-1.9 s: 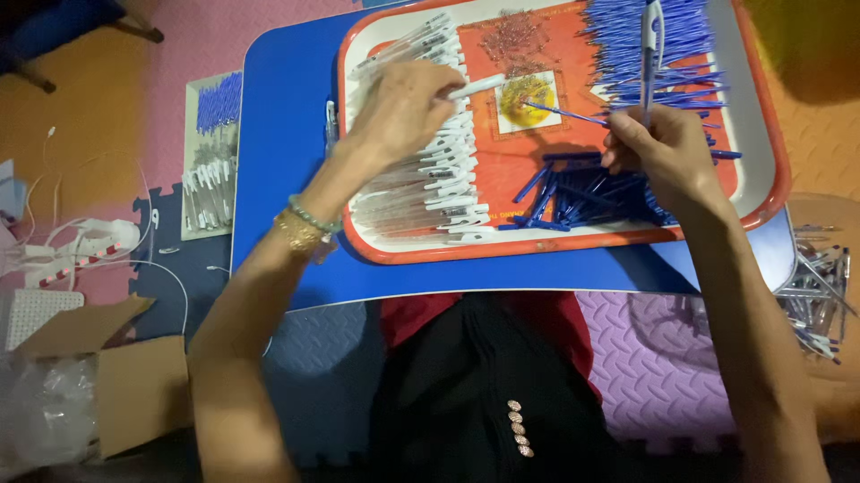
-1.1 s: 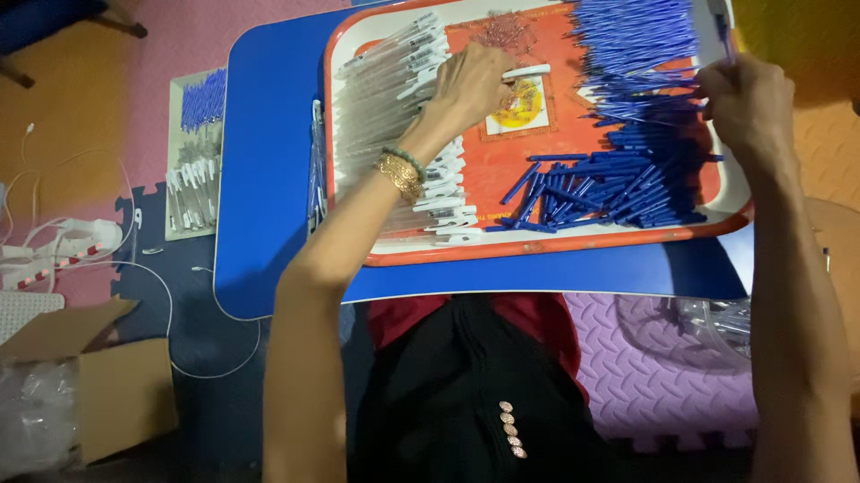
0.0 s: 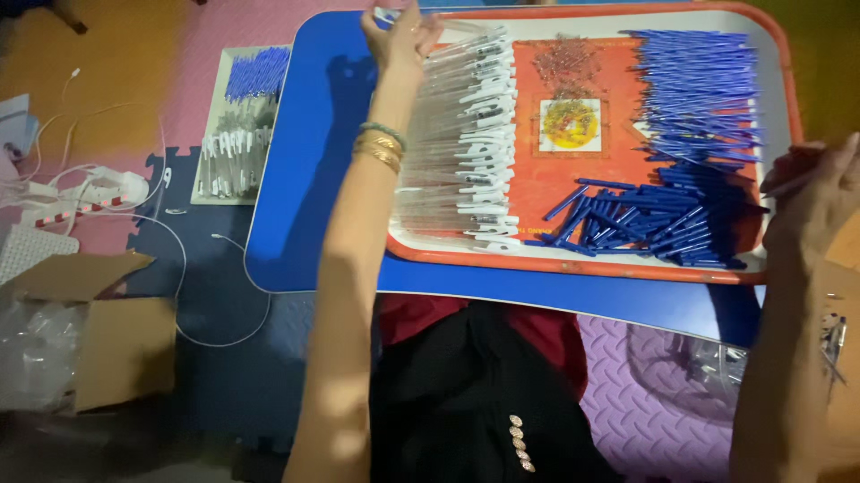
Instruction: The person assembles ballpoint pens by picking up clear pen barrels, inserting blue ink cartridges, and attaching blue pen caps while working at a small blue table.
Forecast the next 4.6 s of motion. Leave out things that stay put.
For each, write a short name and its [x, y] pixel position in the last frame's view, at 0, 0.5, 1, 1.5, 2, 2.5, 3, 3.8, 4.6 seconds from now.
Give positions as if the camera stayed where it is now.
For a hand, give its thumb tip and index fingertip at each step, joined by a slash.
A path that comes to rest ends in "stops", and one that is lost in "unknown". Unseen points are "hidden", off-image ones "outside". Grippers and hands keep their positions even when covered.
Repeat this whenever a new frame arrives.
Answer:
assembled clear pen with white grip and blue button: [813, 172] [842, 160] [836, 161] hidden hidden hidden [542, 183] [672, 187] [623, 238]
clear pen barrel with white clip: [433, 23] [443, 44] hidden hidden hidden hidden hidden hidden hidden
clear pen with white clip: hidden hidden hidden [362, 182] [362, 182] [355, 181] [421, 203] [495, 246] [501, 243]
left hand: [417, 2]/outside [428, 41]/[420, 27] [448, 48]/[446, 55] [354, 103]/[353, 99] [376, 129]/[364, 107] [365, 152]/[360, 141] [394, 187]/[384, 179] [500, 252]/[511, 212] [512, 252]/[522, 216]
right hand: [855, 138]/[796, 154] [844, 140]/[788, 158] [838, 139]/[786, 156] [807, 153]/[787, 152] [798, 169]/[783, 152] [816, 161]/[798, 149] [518, 223]/[482, 210] [640, 188]/[583, 200] [530, 227]/[541, 225]

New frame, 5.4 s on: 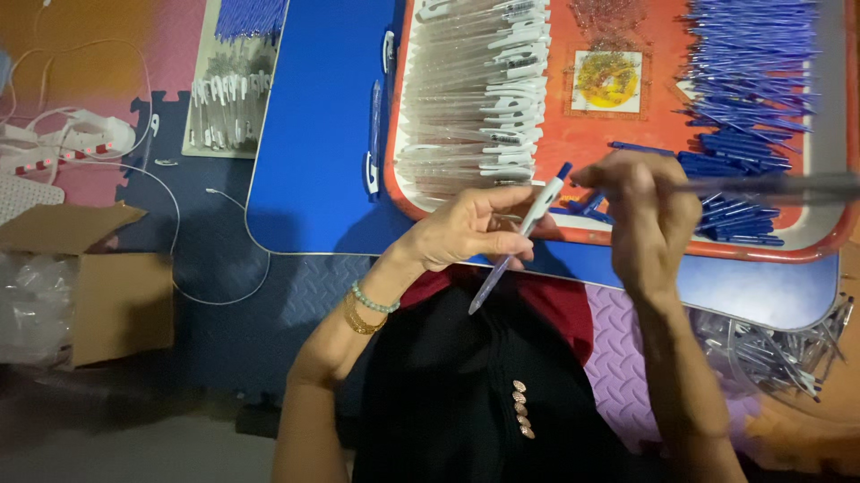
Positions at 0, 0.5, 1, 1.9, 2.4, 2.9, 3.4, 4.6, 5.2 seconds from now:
assembled clear pen with white grip and blue button: [739, 186] [622, 133] [594, 165] [602, 131] [718, 83] [662, 125] [647, 124] [844, 80] outside
clear pen with white clip: [520, 237] [522, 257] [522, 252] [521, 236] [496, 256] [525, 185] [512, 144] [585, 78] outside
blue ink cartridge: hidden hidden hidden hidden hidden hidden [583, 171] [755, 112] hidden
left hand: [532, 248]/[551, 191] [537, 263]/[563, 199] [536, 258]/[559, 203] [534, 241]/[564, 193] [513, 259]/[550, 192] [533, 172]/[555, 185] [524, 123]/[518, 153] [562, 68]/[588, 76] outside
right hand: [635, 168]/[595, 178] [577, 167]/[559, 190] [570, 184]/[569, 203] [580, 178]/[600, 210] [684, 133]/[688, 183] [615, 169]/[583, 162] [598, 176]/[587, 184] [812, 110]/[800, 128] outside

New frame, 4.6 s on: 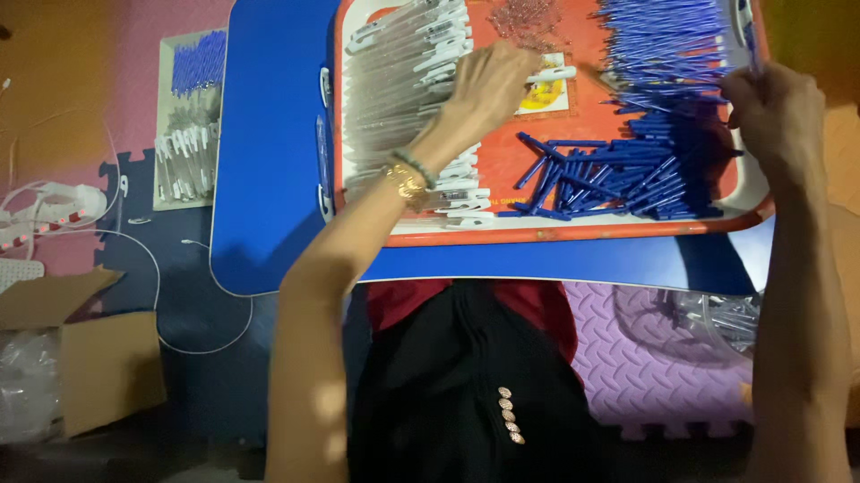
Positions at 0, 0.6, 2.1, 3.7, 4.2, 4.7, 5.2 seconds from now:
assembled clear pen with white grip and blue button: [750, 47] [799, 114] [781, 102] [759, 102] [567, 194] [619, 165] [630, 194]
clear pen with white clip: [517, 81] [409, 5] hidden hidden hidden hidden hidden
clear pen with white clip: [322, 168] [322, 168] hidden [301, 177] [353, 211] [485, 233] [453, 230]
left hand: [492, 74]/[518, 79] [420, 19]/[404, 18] [391, 41]/[378, 8] [320, 144]/[320, 126] [387, 191]/[367, 181] [480, 243]/[480, 222] [481, 230]/[484, 195]
right hand: [728, 79]/[722, 97] [825, 94]/[815, 80] [811, 82]/[766, 97] [800, 111]/[744, 116] [542, 208]/[492, 204] [547, 189]/[521, 185] [571, 189]/[537, 198]

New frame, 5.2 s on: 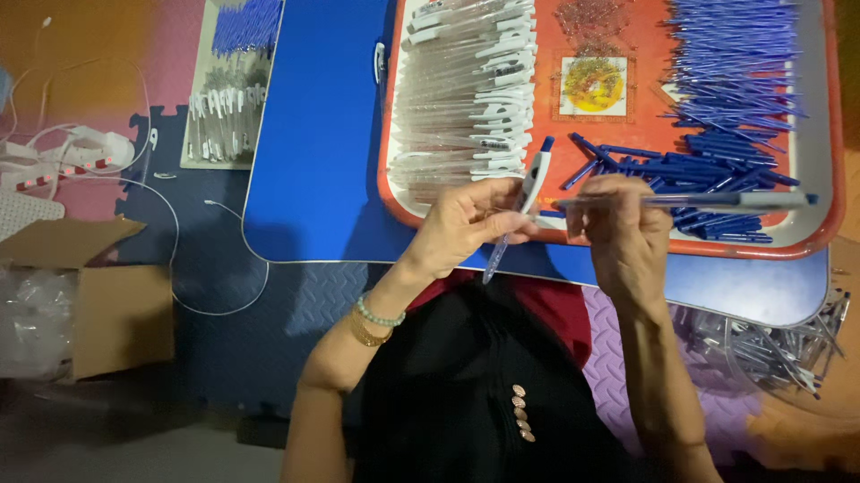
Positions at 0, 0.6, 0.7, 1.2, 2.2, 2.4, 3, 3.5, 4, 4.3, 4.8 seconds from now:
assembled clear pen with white grip and blue button: [685, 200] [665, 217] [662, 219] [669, 232] [620, 161] [682, 120] [692, 152] [651, 130] [731, 125] [738, 117] [819, 86]
clear pen with white clip: [519, 209] [525, 219] [528, 221] [528, 225] [521, 265] [513, 285] [497, 241] [530, 151] [505, 118] [539, 112] [560, 78]
blue ink cartridge: hidden hidden hidden hidden hidden hidden hidden hidden [622, 162] [627, 154] [734, 120]
left hand: [527, 219]/[532, 184] [536, 226]/[552, 197] [539, 228]/[553, 197] [541, 232]/[547, 194] [530, 272]/[559, 213] [527, 287]/[567, 220] [519, 240]/[557, 188] [544, 139]/[545, 154] [498, 103]/[544, 110] [549, 139]/[552, 120] [552, 71]/[577, 79]
right hand: [625, 188]/[585, 194] [569, 207]/[581, 201] [564, 208]/[577, 202] [552, 211]/[561, 208] [572, 190]/[566, 194] [632, 150]/[609, 183] [656, 164]/[631, 162] [610, 153]/[575, 158] [655, 161]/[641, 163] [663, 151]/[651, 149] [773, 106]/[765, 106]

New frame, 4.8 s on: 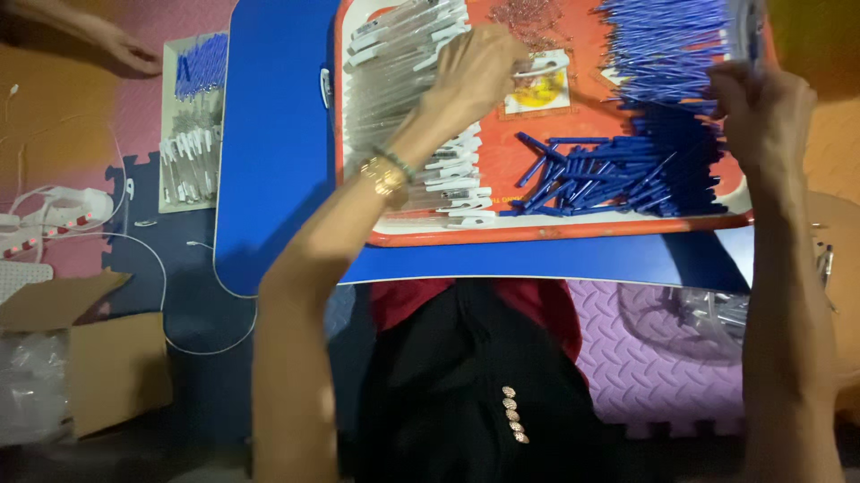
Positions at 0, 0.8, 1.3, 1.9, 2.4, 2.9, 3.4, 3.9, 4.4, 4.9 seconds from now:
assembled clear pen with white grip and blue button: [752, 47] [764, 44] [750, 50] [755, 49] [767, 47] [698, 103] [609, 175] [599, 177] [608, 171] [545, 258]
clear pen with white clip: [327, 97] [327, 97] hidden hidden [302, 138] [302, 131] [440, 181] [462, 178] [467, 181] [476, 175]
right hand: [713, 72]/[706, 74] [744, 52]/[740, 70] [738, 53]/[732, 64] [740, 60]/[725, 71] [751, 56]/[737, 68] [778, 137]/[719, 127] [512, 169]/[529, 158] [506, 163]/[523, 156] [509, 160]/[524, 159] [494, 182]/[495, 189]

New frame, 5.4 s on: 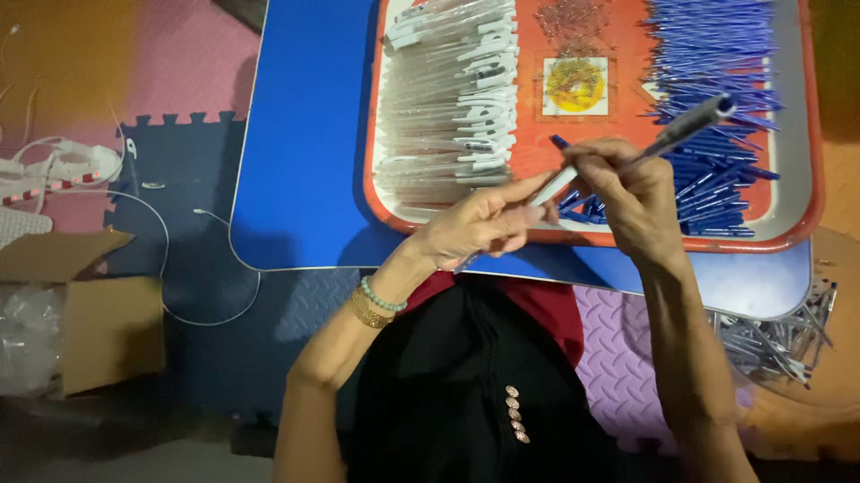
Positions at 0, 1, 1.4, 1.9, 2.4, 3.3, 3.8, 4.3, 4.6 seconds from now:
assembled clear pen with white grip and blue button: [661, 145] [819, 65] [782, 92] [637, 62] [680, 62] [671, 49] [569, 66] [530, 88] [666, 51]
clear pen with white clip: [524, 212] [501, 218] [499, 208] [482, 130] [463, 43] [408, 19] [423, 24] [445, 33] [442, 31]
blue ink cartridge: hidden hidden hidden hidden [598, 100] [602, 85] [582, 71] stops
left hand: [539, 217]/[564, 171] [525, 192]/[545, 163] [526, 182]/[543, 150] [584, 134]/[572, 117] [501, 70]/[511, 55] outside/[372, 2] [415, 28]/[396, 24] [425, 48]/[420, 34] [422, 49]/[419, 37]
right hand: [584, 161]/[566, 155] [769, 81]/[746, 106] [751, 121]/[743, 143] [609, 90]/[588, 110] [633, 105]/[621, 107] [634, 84]/[628, 86] [572, 89]/[575, 91] [551, 105]/[567, 119] [659, 84]/[671, 96]

